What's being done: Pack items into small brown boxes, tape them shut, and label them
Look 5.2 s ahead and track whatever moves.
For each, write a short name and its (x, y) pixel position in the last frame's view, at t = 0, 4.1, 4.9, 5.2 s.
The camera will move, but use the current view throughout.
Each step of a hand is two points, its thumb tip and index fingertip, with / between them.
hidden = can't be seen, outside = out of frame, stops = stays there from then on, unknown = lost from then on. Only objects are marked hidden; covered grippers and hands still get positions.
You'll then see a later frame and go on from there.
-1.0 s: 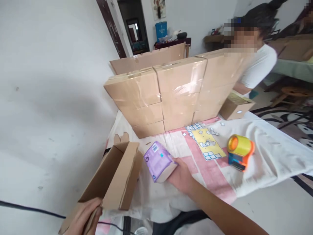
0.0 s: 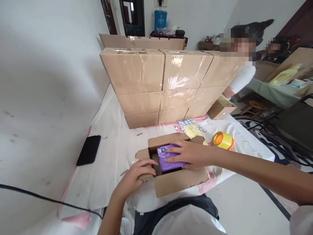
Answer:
small brown cardboard box: (171, 166) (177, 157) (176, 164) (176, 163)
left hand: (144, 175)/(156, 177) (156, 153)/(157, 150) (159, 152)/(158, 147) (167, 156)/(163, 149)
right hand: (182, 168)/(167, 162) (196, 154)/(193, 149) (200, 151)/(195, 147) (238, 152)/(242, 147)

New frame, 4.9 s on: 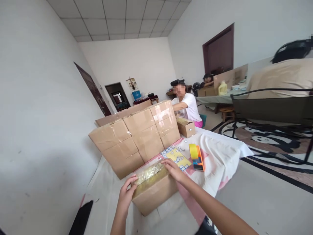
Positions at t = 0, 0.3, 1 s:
left hand: (137, 181)/(138, 178) (141, 180)/(141, 178) (160, 184)/(158, 175)
right hand: (166, 164)/(163, 163) (197, 152)/(201, 147) (194, 157)/(195, 159)

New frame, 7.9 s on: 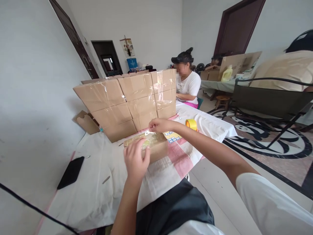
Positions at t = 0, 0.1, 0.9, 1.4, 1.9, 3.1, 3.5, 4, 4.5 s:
strip of blue-edged labels: hidden hidden hidden hidden (173, 128) (180, 142) (180, 138) (182, 133) hidden
small white label sticker: hidden hidden hidden hidden hidden (185, 141) (194, 138) (199, 155) (196, 155)
left hand: (147, 147)/(145, 140) (153, 148)/(153, 140) (154, 151)/(155, 143) (155, 151)/(155, 144) (165, 149)/(166, 145) (183, 140)/(180, 149) (180, 137)/(177, 147) (186, 132)/(181, 132) (181, 131)/(177, 127)
right hand: (153, 131)/(152, 133) (152, 134)/(152, 134) (169, 129)/(170, 127) (171, 133)/(170, 132) (173, 129)/(173, 127) (188, 140)/(187, 142) (198, 136)/(195, 141) (200, 155)/(198, 158) (197, 154)/(194, 157)

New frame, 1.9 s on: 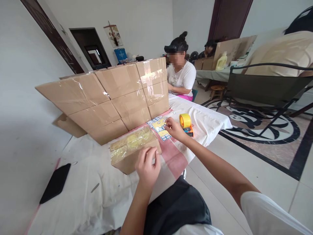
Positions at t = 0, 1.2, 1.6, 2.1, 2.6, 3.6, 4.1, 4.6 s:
small brown cardboard box: (134, 149) (134, 149) (134, 149) (134, 149) (134, 149) (142, 151) (143, 148) (145, 150)
strip of blue-edged labels: (165, 125) (171, 144) (171, 139) (175, 130) hidden hidden hidden hidden
small white label sticker: hidden (176, 141) (186, 138) (193, 154) (190, 153) (157, 142) (157, 141) hidden
left hand: (156, 152)/(156, 147) (174, 141)/(172, 151) (171, 138)/(169, 148) (179, 128)/(175, 128) (174, 127)/(170, 123) (137, 131)/(133, 139) stops
right hand: (165, 126)/(165, 124) (179, 141)/(178, 143) (191, 135)/(188, 140) (194, 154)/(192, 157) (191, 153)/(188, 156) (159, 145)/(157, 145) (163, 147)/(157, 141) (163, 156)/(161, 142)

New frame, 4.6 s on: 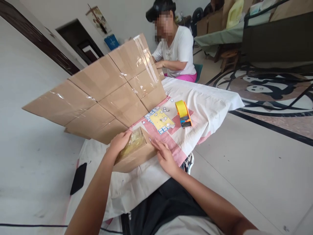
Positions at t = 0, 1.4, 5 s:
small brown cardboard box: (134, 149) (192, 82) hidden
small brown cardboard box: (73, 131) (73, 131) (105, 151)
left hand: (131, 129)/(130, 136) (106, 157)/(110, 158) (88, 168)/(91, 166)
right hand: (157, 151)/(153, 137) (194, 92)/(215, 73) (160, 138)/(159, 129)

